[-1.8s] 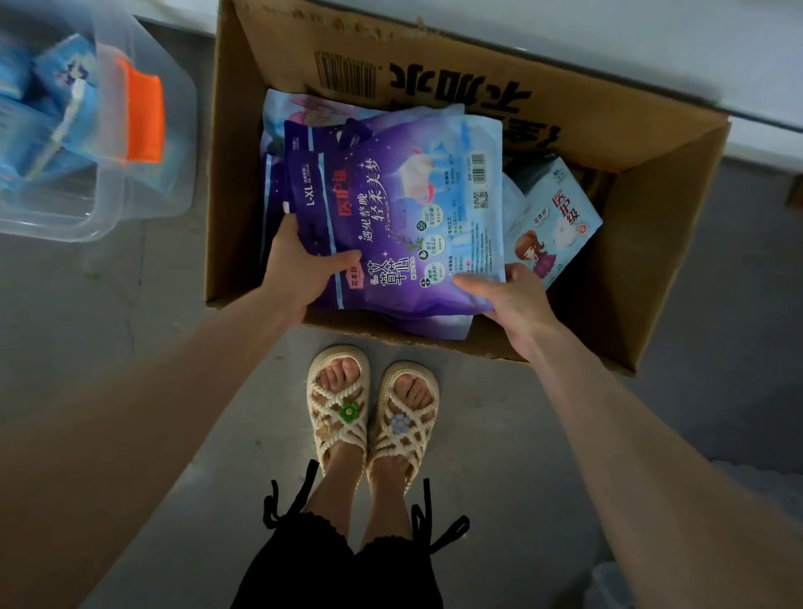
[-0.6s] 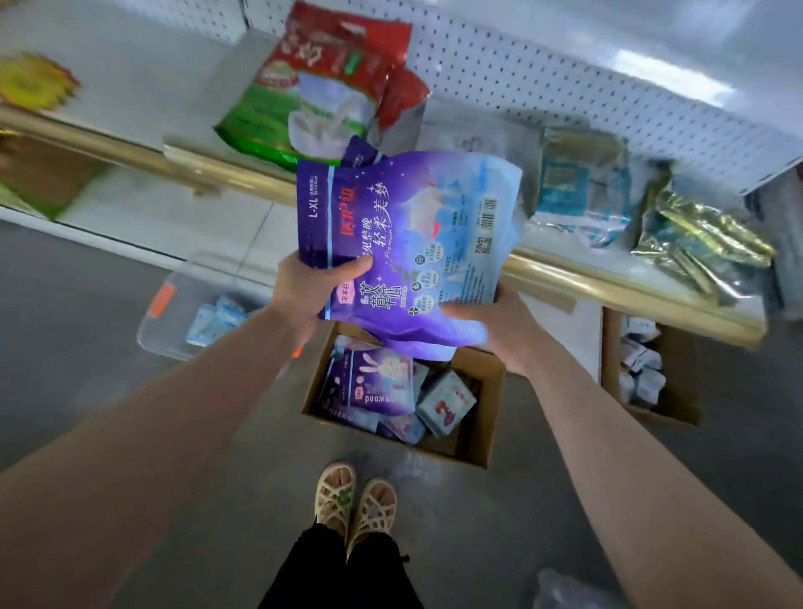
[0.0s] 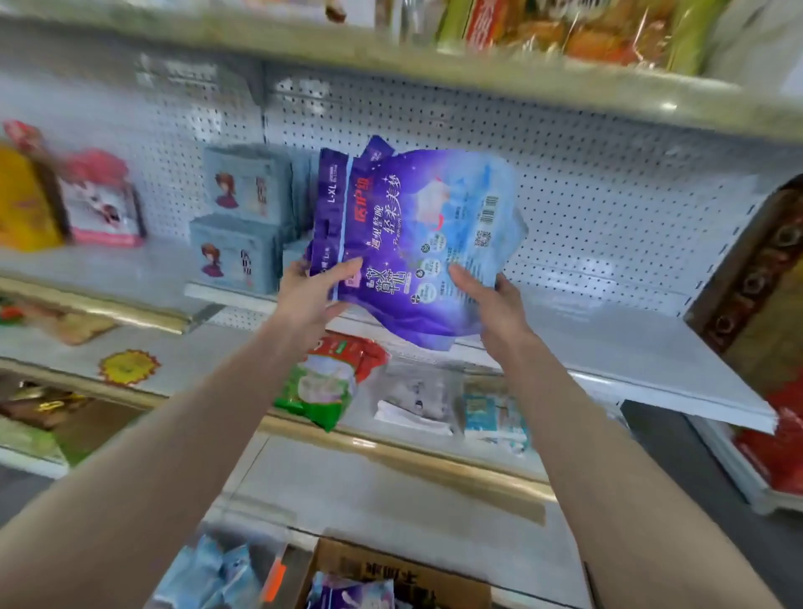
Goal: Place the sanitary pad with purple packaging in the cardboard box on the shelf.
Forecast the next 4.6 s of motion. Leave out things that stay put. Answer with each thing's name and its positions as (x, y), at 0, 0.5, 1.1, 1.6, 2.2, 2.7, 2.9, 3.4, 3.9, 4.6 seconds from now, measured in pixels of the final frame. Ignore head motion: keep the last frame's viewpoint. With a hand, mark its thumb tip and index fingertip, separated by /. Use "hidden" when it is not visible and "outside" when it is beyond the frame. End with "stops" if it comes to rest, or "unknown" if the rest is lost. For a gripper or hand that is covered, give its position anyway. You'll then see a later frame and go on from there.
purple rabbit-print sanitary pad packs: (414, 241) (479, 105) (502, 81) (485, 104) (515, 130) (492, 139) (495, 145) (518, 137) (501, 156) (442, 181)
left hand: (360, 264)/(344, 254) (445, 151)/(438, 131) (477, 122)/(450, 83) (482, 111)/(468, 80) (482, 134)/(466, 111) (459, 145)/(439, 110) (448, 142)/(448, 115) (456, 141)/(441, 112) (456, 160)/(449, 150) (411, 197)/(403, 183)
right hand: (446, 269)/(455, 267) (525, 160)/(523, 159) (572, 126)/(576, 125) (508, 61)/(512, 63) (518, 151)/(523, 128) (519, 139)/(527, 149) (544, 152)/(557, 158) (563, 169)/(579, 176) (537, 176)/(552, 177) (466, 192)/(477, 198)

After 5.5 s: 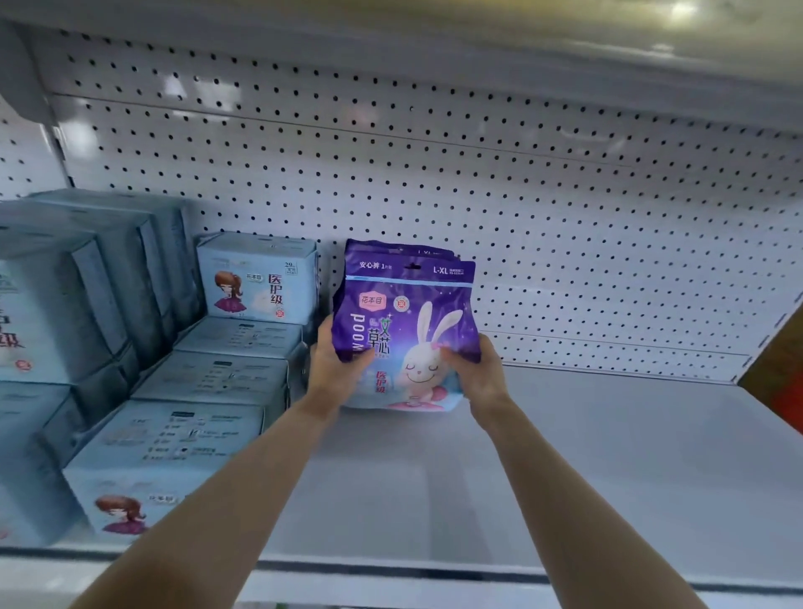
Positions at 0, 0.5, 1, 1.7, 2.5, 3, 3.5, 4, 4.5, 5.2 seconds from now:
purple rabbit-print sanitary pad packs: (406, 329) (399, 319) (400, 319) (392, 318) stops
left hand: (373, 356)/(347, 319) (381, 360)/(338, 311) (378, 371)/(328, 325) (430, 433)/(381, 377) outside outside outside outside outside outside
right hand: (439, 351)/(454, 338) (434, 345)/(452, 324) (432, 348)/(463, 321) (512, 420)/(524, 398) outside outside outside outside outside outside

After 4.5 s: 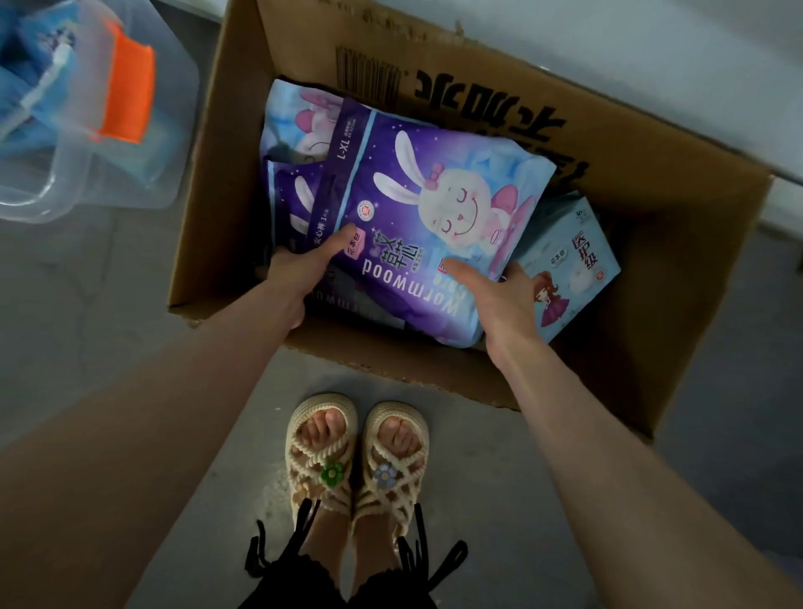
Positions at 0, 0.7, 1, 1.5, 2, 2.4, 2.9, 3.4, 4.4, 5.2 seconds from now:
purple rabbit-print sanitary pad packs: (424, 224) (384, 233) (379, 241) hidden hidden hidden hidden hidden hidden hidden
left hand: (354, 218)/(293, 238) (337, 221)/(281, 225) (333, 228)/(315, 208) unknown
right hand: (441, 260)/(469, 254) (431, 255)/(461, 243) (432, 266)/(452, 242) unknown

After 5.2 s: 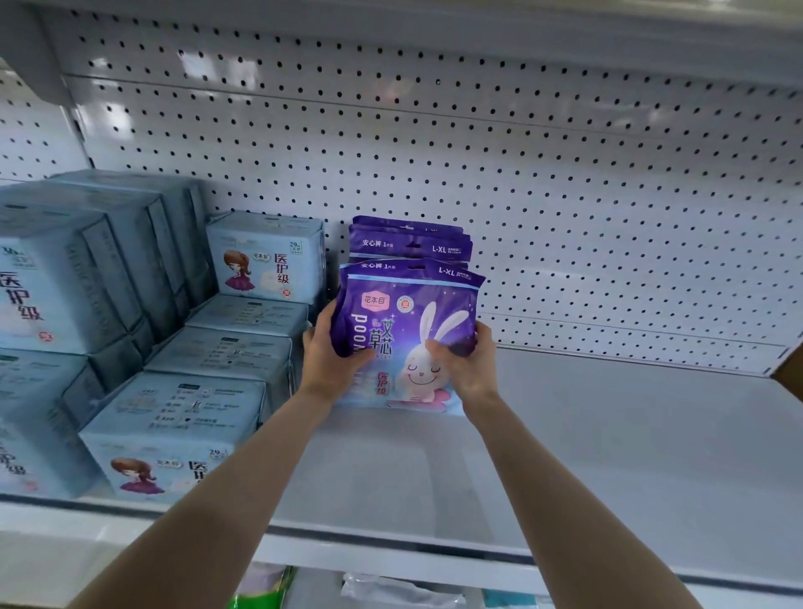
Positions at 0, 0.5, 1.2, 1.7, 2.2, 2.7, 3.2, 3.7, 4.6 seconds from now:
left hand: (387, 350)/(343, 300) (367, 370)/(321, 330) (363, 366)/(316, 330) (372, 354)/(315, 326) (453, 487)/(390, 412) outside outside outside outside
right hand: (416, 340)/(455, 322) (424, 364)/(444, 339) (430, 358)/(447, 331) (450, 343)/(482, 322) (579, 465)/(582, 425) outside outside outside outside

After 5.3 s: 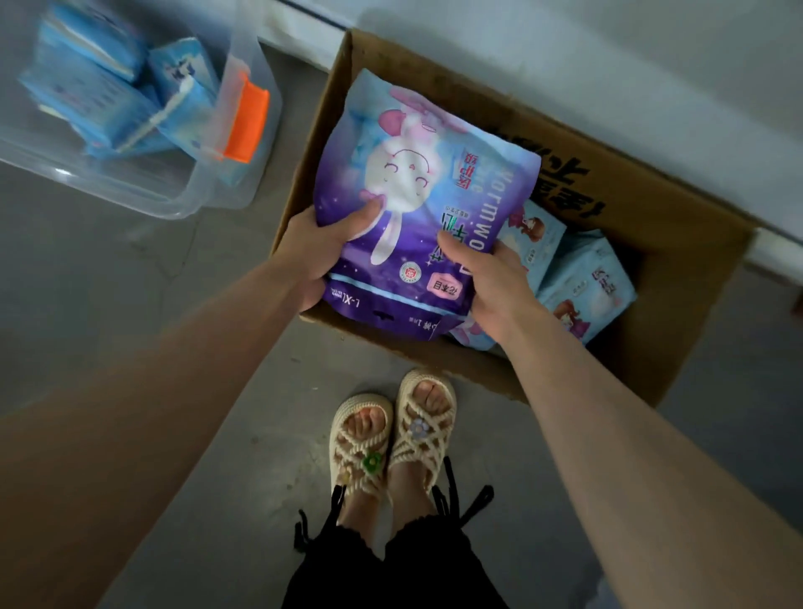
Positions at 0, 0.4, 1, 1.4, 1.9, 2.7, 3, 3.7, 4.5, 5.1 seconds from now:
right hand: (431, 242)/(445, 237) (662, 68)/(653, 47) unknown

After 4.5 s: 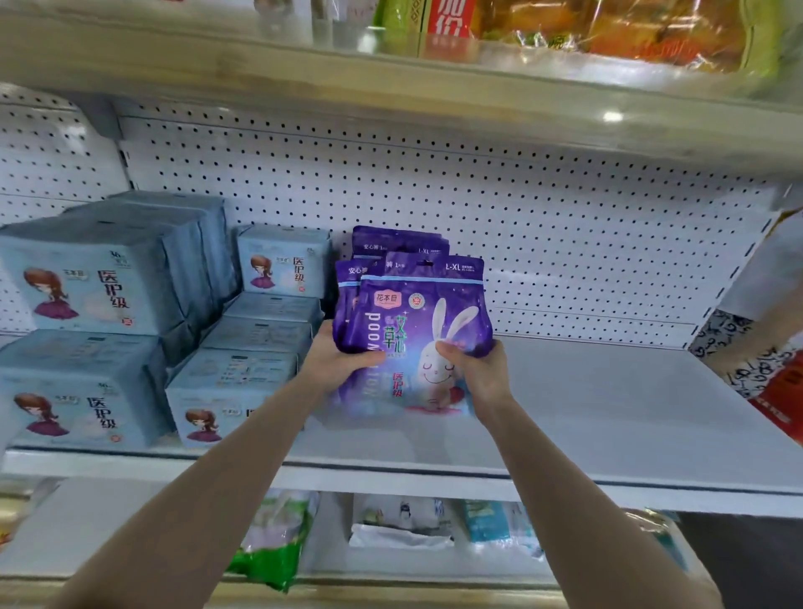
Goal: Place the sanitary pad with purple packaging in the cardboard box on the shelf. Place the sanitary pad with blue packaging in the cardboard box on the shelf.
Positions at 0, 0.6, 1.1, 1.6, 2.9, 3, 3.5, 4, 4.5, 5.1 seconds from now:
left hand: (382, 357)/(361, 335) (382, 339)/(357, 314) (377, 359)/(332, 326) (373, 369)/(337, 324) (407, 340)/(367, 298) (419, 337)/(379, 295) (535, 496)/(480, 438) outside outside outside
right hand: (430, 346)/(448, 342) (427, 342)/(440, 326) (413, 362)/(442, 338) (422, 362)/(439, 343) (469, 327)/(486, 315) (489, 325)/(500, 315) (610, 471)/(608, 449) outside outside outside

